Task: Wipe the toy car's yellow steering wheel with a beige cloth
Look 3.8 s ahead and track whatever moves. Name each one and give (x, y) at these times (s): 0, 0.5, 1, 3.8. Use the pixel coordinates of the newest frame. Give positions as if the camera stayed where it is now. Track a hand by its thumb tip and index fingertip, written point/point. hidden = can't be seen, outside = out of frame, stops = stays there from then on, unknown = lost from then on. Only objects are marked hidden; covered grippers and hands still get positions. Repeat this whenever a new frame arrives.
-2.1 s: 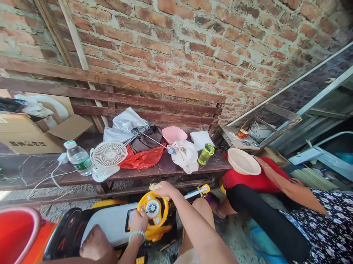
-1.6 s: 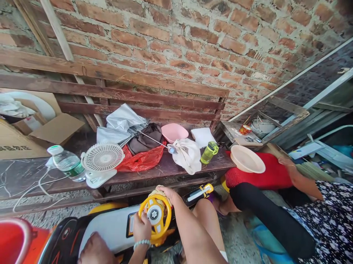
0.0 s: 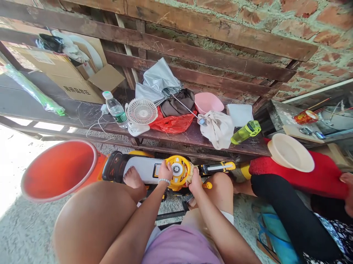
right hand: (194, 167)/(189, 168) (192, 175)/(187, 175) (195, 168)/(189, 167) (191, 169)/(187, 170)

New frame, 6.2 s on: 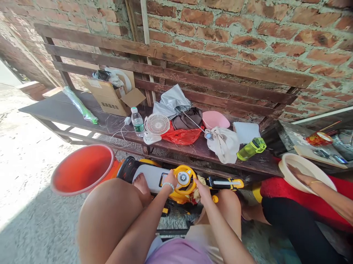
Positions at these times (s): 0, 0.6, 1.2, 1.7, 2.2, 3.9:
beige cloth: (198, 188) (192, 159) (179, 164) (189, 166) (185, 164) (180, 165)
right hand: (193, 179)/(194, 181) (188, 162)/(190, 161) (175, 164)/(180, 166) (181, 162)/(185, 165) (184, 167)/(186, 167) (184, 172)/(179, 167)

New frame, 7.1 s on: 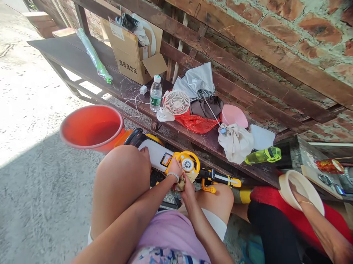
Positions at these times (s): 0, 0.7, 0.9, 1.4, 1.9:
beige cloth: (181, 183) (197, 173) (197, 165) (184, 154) (195, 159)
right hand: (184, 172)/(184, 172) (196, 171)/(201, 169) (197, 164)/(200, 160) (187, 155)/(182, 151) (198, 164)/(199, 156)

